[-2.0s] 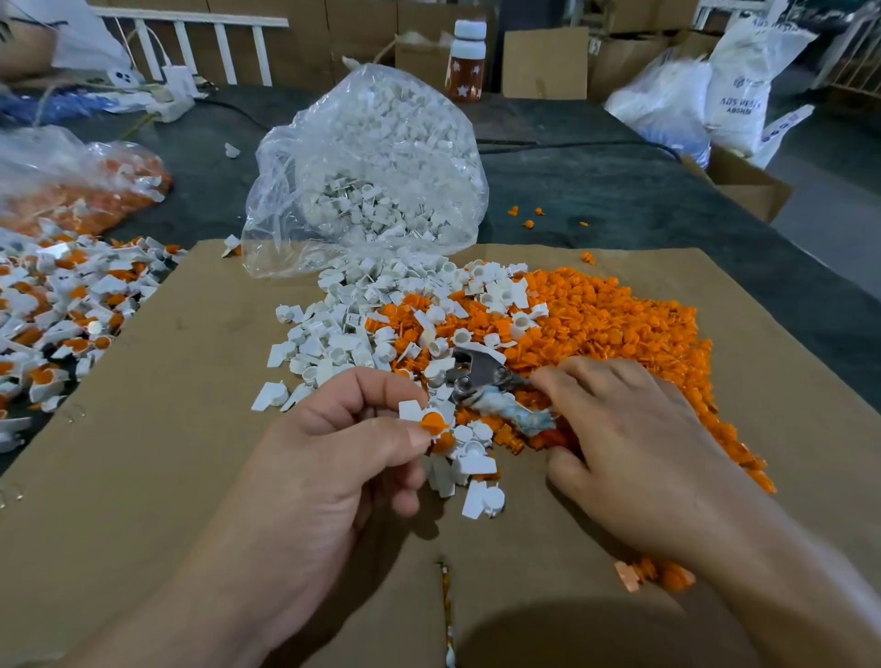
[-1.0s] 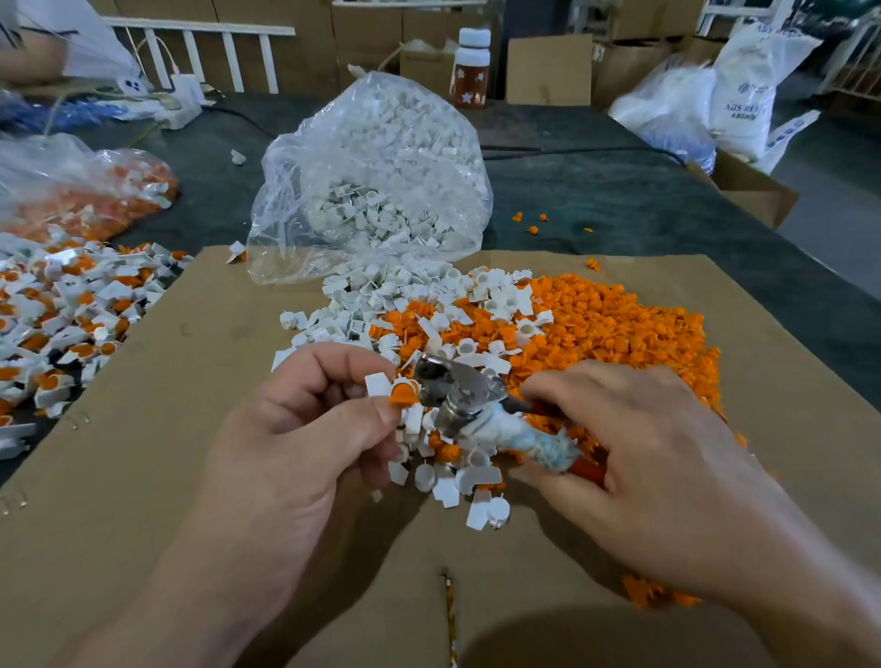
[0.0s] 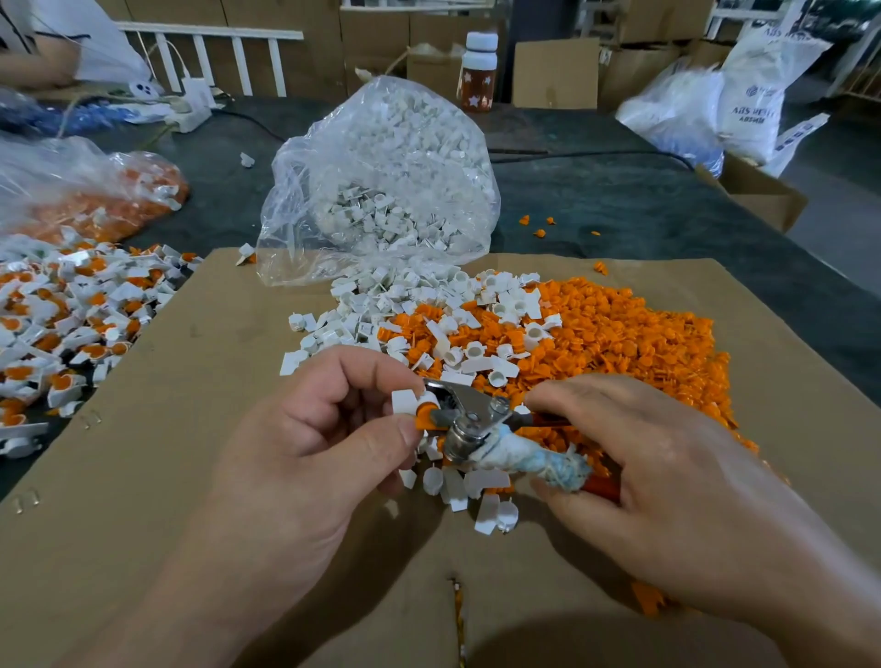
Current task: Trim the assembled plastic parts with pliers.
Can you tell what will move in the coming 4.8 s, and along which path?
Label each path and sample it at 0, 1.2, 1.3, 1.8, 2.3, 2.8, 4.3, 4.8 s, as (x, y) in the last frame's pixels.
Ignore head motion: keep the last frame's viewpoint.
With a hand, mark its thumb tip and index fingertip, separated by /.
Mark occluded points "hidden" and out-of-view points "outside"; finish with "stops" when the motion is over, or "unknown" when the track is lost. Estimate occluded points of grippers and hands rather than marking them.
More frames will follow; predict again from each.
red-handled pliers with cloth wrap: (526, 441) (522, 439) (526, 439) (532, 415) stops
assembled white and orange plastic part: (417, 409) (407, 413) (385, 400) (459, 455) (479, 455) (506, 486) hidden hidden
left hand: (415, 439)/(424, 397) (406, 419)/(402, 403) (379, 411)/(387, 397) (458, 447)/(454, 436) (476, 465)/(466, 463) (502, 484)/(501, 461) (271, 314)/(317, 335) (485, 519)/(478, 467)
right hand: (539, 488)/(508, 406) (504, 491)/(524, 416) (513, 489)/(527, 414) (464, 474)/(478, 467) (488, 451)/(485, 460) (490, 425)/(523, 517) (440, 505)/(449, 425) (457, 489)/(458, 463)

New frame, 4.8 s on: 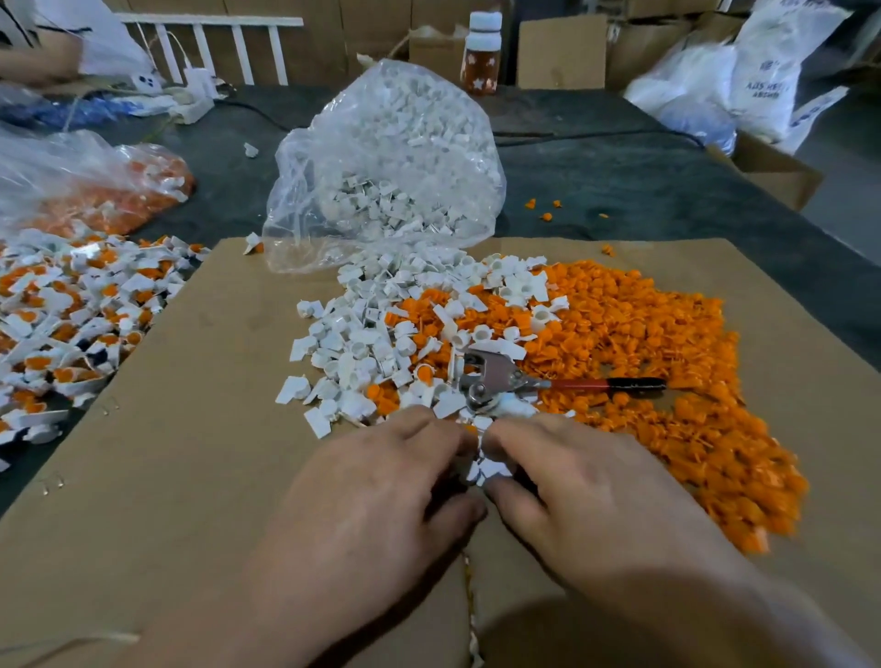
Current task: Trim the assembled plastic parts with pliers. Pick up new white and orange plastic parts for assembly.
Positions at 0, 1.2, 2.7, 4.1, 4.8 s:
white plastic part with tab: hidden hidden (475, 437) (485, 398) (480, 402)
small orange plastic insert: hidden hidden hidden (545, 387) (509, 398)
left hand: (496, 497)/(489, 448) (482, 431)/(482, 413) (470, 450)/(474, 428) (489, 436)/(473, 407) (486, 438)/(476, 405)
right hand: (469, 469)/(468, 444) (485, 451)/(477, 437) (590, 407)/(609, 392) (547, 385)/(541, 405) (526, 390)/(510, 431)

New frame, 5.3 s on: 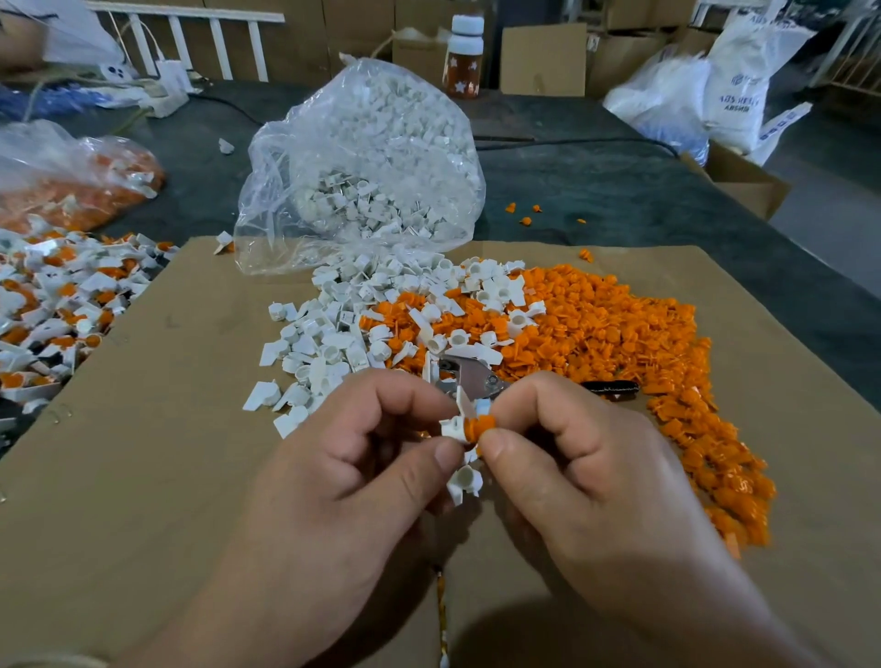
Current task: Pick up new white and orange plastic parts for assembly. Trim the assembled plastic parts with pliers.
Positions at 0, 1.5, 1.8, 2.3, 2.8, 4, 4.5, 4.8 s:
red-handled pliers with cloth wrap: (489, 384) (489, 384) (489, 384) (517, 412) (526, 387) (503, 421) (516, 431) (515, 434)
white plastic part with tab: (458, 423) (446, 430) (439, 429) (410, 404) (394, 385) (388, 380) (402, 388) (398, 386)
small orange plastic insert: (479, 427) (460, 442) (453, 443) (426, 416) (407, 396) (403, 394) (418, 402) (414, 400)
left hand: (454, 463)/(447, 413) (455, 469)/(443, 442) (450, 465)/(436, 443) (428, 461)/(415, 430) (409, 432)/(398, 412) (404, 410)/(398, 396) (400, 408)/(410, 404) (407, 415)/(406, 401)
right hand: (484, 440)/(494, 462) (466, 440)/(460, 444) (457, 445)/(454, 448) (521, 445)/(534, 347) (537, 417)/(542, 370) (524, 472)/(501, 390) (508, 462)/(522, 431) (515, 464)/(540, 463)

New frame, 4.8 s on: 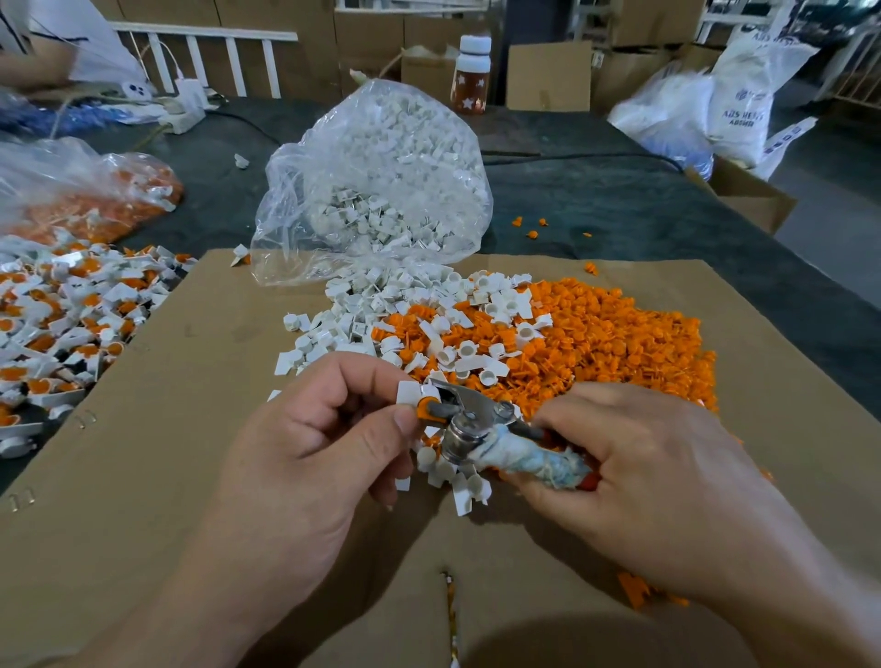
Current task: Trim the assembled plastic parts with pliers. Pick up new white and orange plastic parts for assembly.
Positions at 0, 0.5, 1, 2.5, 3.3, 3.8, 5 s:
red-handled pliers with cloth wrap: (523, 443) (520, 446) (523, 420) (524, 409) stops
white plastic part with tab: (412, 395) (411, 392) (427, 422) (462, 437) (439, 426) hidden hidden
small orange plastic insert: (427, 409) (425, 407) (438, 433) (474, 450) (457, 435) hidden hidden
left hand: (421, 424)/(419, 410) (412, 415)/(418, 410) (421, 445)/(425, 441) (462, 452)/(454, 467) (443, 426)/(432, 461) (301, 329)/(379, 365) (485, 532)/(453, 478)
right hand: (523, 472)/(548, 472) (525, 471)/(557, 482) (501, 460)/(524, 388) (465, 453)/(468, 461) (471, 457)/(472, 456) (503, 431)/(519, 459) (638, 356)/(646, 346)

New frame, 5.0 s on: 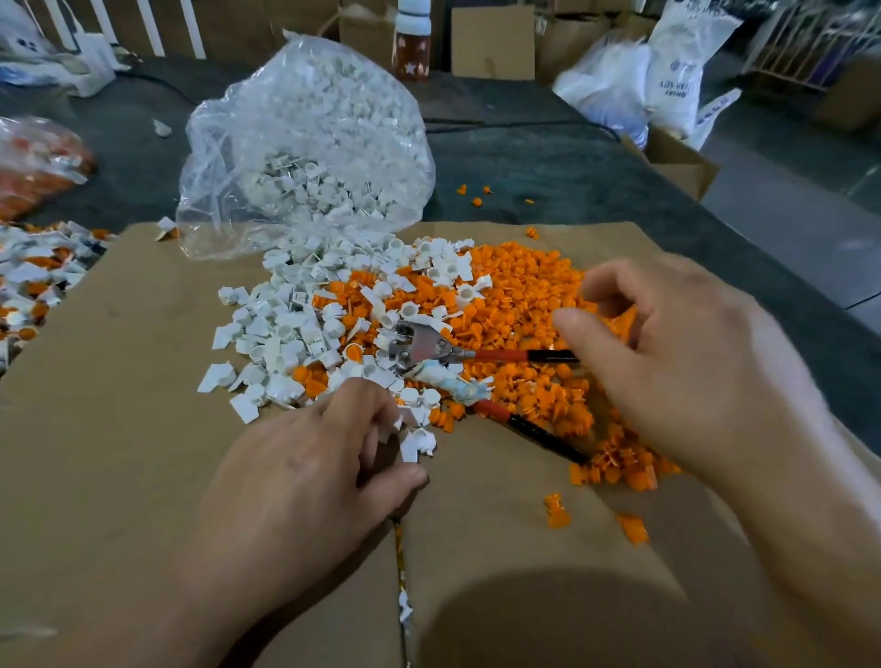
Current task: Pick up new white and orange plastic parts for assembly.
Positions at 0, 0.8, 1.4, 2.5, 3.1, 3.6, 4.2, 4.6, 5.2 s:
white plastic part with tab: hidden hidden hidden (390, 391) (354, 381) (363, 382) (373, 374) (385, 387) (377, 384)
small orange plastic insert: hidden hidden hidden (427, 354) (407, 383) (412, 379) (402, 389) (402, 398) (392, 391)
left hand: (428, 477)/(397, 431) (446, 476)/(414, 395) (414, 431)/(390, 431) (434, 402)/(380, 380) (404, 397)/(371, 384) (418, 390)/(375, 368) (389, 402)/(379, 366) (391, 402)/(400, 404) (416, 424)/(396, 399)
right hand: (556, 300)/(568, 294) (531, 567)/(563, 429) (417, 433)/(454, 420) (429, 364)/(421, 347) (410, 400)/(396, 374) (417, 394)/(406, 357) (405, 388)/(391, 378) (403, 393)/(386, 377) (422, 390)/(399, 344)

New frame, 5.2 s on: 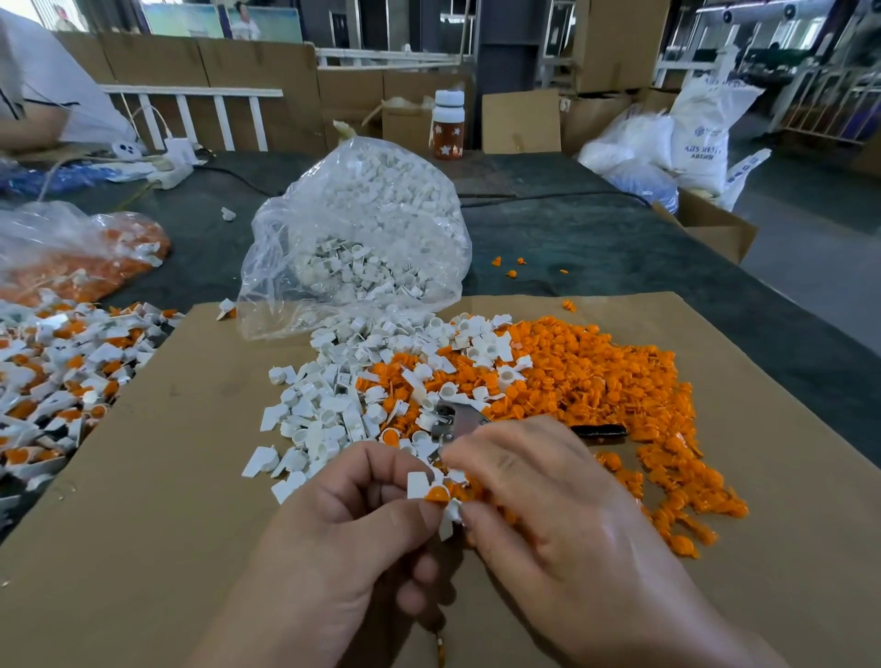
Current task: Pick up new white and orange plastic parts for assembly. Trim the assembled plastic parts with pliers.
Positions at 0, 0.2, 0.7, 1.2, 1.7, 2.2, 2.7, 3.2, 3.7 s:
red-handled pliers with cloth wrap: (485, 424) (507, 452) (511, 449) (499, 453) (501, 464) (496, 472) (495, 480) (501, 489) (506, 456)
white plastic part with tab: (423, 486) (409, 474) (402, 463) (375, 442) (371, 436) (372, 438) (381, 442) (381, 444) (397, 466)
small orange plastic insert: (438, 494) (424, 482) (416, 472) (390, 447) (387, 443) (389, 447) (397, 453) (398, 455) (411, 474)
left hand: (463, 533)/(441, 503) (442, 516)/(432, 481) (423, 501)/(421, 477) (418, 490)/(392, 453) (393, 473)/(384, 449) (387, 469)/(384, 453) (384, 470)/(393, 462) (379, 465)/(390, 462) (391, 485)/(401, 484)
right hand: (468, 492)/(444, 441) (507, 484)/(516, 403) (524, 484)/(519, 419) (518, 495)/(508, 437) (524, 507)/(507, 446) (521, 517)/(502, 442) (515, 517)/(504, 469) (503, 530)/(518, 515) (511, 495)/(531, 432)

